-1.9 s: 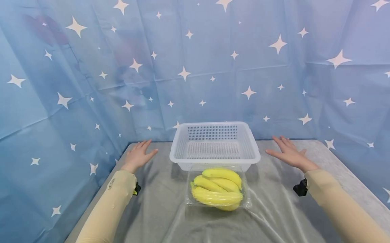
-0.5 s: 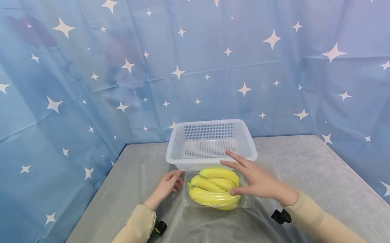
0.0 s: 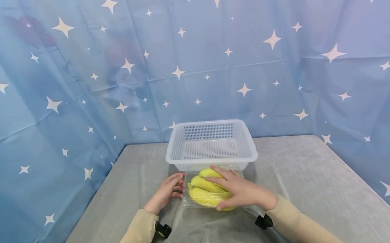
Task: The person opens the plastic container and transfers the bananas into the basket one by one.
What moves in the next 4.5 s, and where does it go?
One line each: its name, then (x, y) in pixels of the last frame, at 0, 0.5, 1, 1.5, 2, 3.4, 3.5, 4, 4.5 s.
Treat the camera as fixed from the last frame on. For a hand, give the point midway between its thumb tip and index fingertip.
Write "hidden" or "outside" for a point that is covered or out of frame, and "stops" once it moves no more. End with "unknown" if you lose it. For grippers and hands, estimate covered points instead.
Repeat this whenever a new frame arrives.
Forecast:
right hand: (216, 193) (207, 194) unknown

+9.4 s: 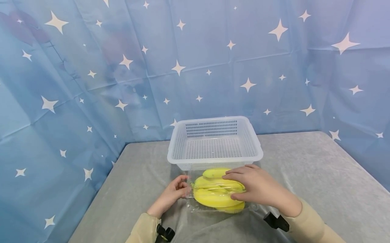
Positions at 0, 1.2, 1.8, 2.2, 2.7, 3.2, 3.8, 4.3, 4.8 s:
clear plastic clamshell container: (219, 190) (219, 195) (220, 197) (221, 197) stops
left hand: (195, 184) (195, 189) (197, 188) (197, 188) (197, 188) (197, 188) (198, 189) (200, 192) (199, 196)
right hand: (232, 188) (240, 177) (246, 170) (249, 167) (250, 163) (252, 161) (255, 159) (256, 158) (257, 156)

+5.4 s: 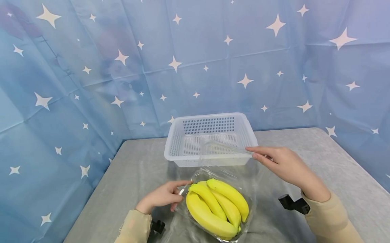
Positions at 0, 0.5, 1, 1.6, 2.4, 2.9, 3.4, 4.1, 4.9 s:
left hand: (193, 191) (191, 190) (190, 189) (186, 186) (183, 181) (182, 181) (177, 185) (169, 194) (173, 182)
right hand: (255, 153) (257, 155) (261, 157) (263, 165) (264, 173) (264, 175) (265, 176) (264, 176) (265, 182)

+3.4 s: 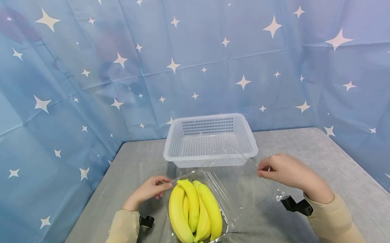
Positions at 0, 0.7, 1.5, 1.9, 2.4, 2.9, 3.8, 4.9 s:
left hand: (177, 186) (168, 195) (172, 183) (174, 181) (173, 182) (175, 181) (177, 179) (179, 174)
right hand: (263, 176) (262, 176) (264, 182) (264, 183) (267, 187) (273, 194) (277, 205) (269, 206)

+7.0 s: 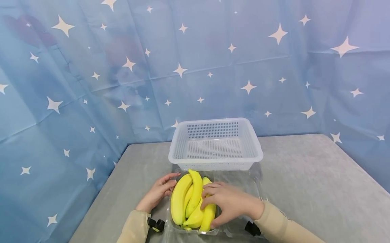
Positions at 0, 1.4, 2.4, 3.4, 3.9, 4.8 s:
right hand: (210, 218) (212, 220) (216, 219) (217, 219) (217, 218) (219, 216)

